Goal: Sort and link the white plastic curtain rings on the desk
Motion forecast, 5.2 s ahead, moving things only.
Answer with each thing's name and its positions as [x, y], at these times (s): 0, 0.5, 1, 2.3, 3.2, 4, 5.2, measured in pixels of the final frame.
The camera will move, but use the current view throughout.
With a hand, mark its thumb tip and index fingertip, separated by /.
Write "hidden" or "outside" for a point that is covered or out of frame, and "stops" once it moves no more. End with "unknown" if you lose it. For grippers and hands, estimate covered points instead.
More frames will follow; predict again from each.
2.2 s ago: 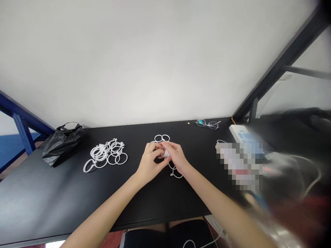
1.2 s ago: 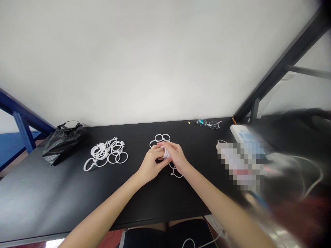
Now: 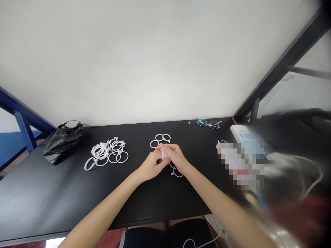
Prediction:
right hand: [160, 143]/[155, 150] [160, 144]/[155, 150] [159, 145]/[155, 151] [158, 145]/[154, 152] [157, 148]/[154, 152] stops

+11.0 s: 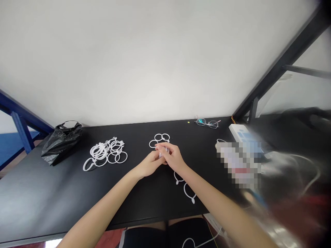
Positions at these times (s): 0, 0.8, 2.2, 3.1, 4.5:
bunch of white curtain rings: [163, 152] [159, 145] [158, 145] [160, 150] [163, 155]
left hand: [169, 156]/[170, 162] [166, 148]/[168, 151] [161, 144]/[167, 152] [161, 152]/[163, 162] [162, 154]/[170, 150]
right hand: [158, 147]/[155, 147] [181, 135]/[180, 142] [159, 148]/[163, 148] [164, 157]/[160, 152] [156, 153]/[157, 164]

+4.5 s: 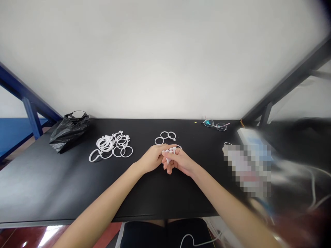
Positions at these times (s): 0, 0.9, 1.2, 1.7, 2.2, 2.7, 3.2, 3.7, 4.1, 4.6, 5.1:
bunch of white curtain rings: [170, 154] [161, 154] [162, 151] [108, 147] hidden hidden hidden hidden hidden hidden hidden
white plastic curtain ring: [172, 135] [172, 135] [172, 135] [172, 135] [172, 135] [172, 135] [172, 135] [175, 141] [170, 143] hidden hidden
white plastic curtain ring: [177, 149] [177, 149] [177, 149] [177, 149] [177, 149] [180, 151] [175, 144] [175, 144] [171, 145] hidden hidden
white plastic curtain ring: [183, 160] [183, 160] [183, 160] [183, 160] [183, 160] [183, 160] [177, 148] [177, 147] [173, 148] hidden hidden
left hand: [169, 152]/[177, 149] [164, 151]/[161, 154] [163, 148]/[160, 152] [117, 144]/[111, 145] [114, 141]/[114, 135] [159, 143]/[157, 146] [167, 140]/[165, 138] [161, 143]/[163, 140] [166, 139]/[164, 138] [173, 139]/[173, 139] [174, 141]/[174, 138]
right hand: [163, 151]/[163, 162] [158, 162]/[161, 169] [161, 162]/[160, 159] [180, 138]/[179, 139] [180, 147]/[178, 142] [184, 158]/[181, 156] [175, 145]/[173, 144] [176, 142]/[178, 141] [173, 145]/[174, 143] [174, 144]/[175, 142] [174, 141]/[176, 137]

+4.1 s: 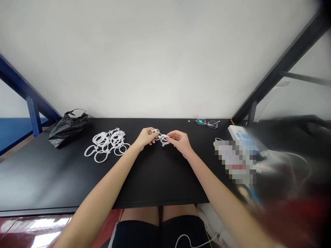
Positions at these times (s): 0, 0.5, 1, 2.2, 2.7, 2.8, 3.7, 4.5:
small bunch of white curtain rings: hidden [163, 138] [164, 135] [168, 137] [169, 137] [170, 137] [172, 135] [166, 141]
left hand: [160, 134]/[158, 134] [166, 133]/[166, 134] [167, 135]/[168, 133] [172, 141]/[173, 135] [174, 144]/[172, 137] [173, 146]/[172, 137] [170, 132]/[172, 134] [172, 140]/[173, 146]
right hand: [165, 138]/[167, 137] [167, 138]/[168, 136] [167, 135]/[169, 132] [172, 130]/[168, 134] [164, 139]/[165, 132] [163, 140]/[165, 132] [166, 136]/[168, 134] [163, 142]/[159, 137]

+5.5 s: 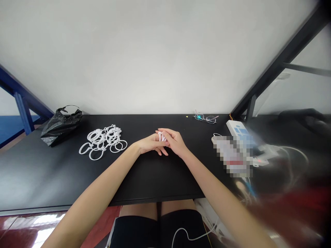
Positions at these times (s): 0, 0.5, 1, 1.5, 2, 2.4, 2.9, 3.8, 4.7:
pile of white curtain rings: [103, 141] [103, 141] [103, 141] [103, 141] [103, 141] [103, 141] [103, 141] [108, 141] [148, 139]
left hand: [171, 144]/[170, 146] [160, 135]/[163, 138] [162, 138]/[159, 141] [164, 136]/[164, 135] [162, 138]/[163, 138] [166, 135]/[157, 141] [165, 136]/[160, 139] [111, 130]/[109, 126] [155, 131]/[155, 130]
right hand: [163, 131]/[157, 130] [163, 136]/[159, 134] [162, 139]/[162, 133] [159, 136]/[161, 136] [153, 141]/[155, 143] [151, 146]/[157, 148] [153, 142]/[157, 145] [154, 141]/[156, 138] [154, 146]/[157, 135]

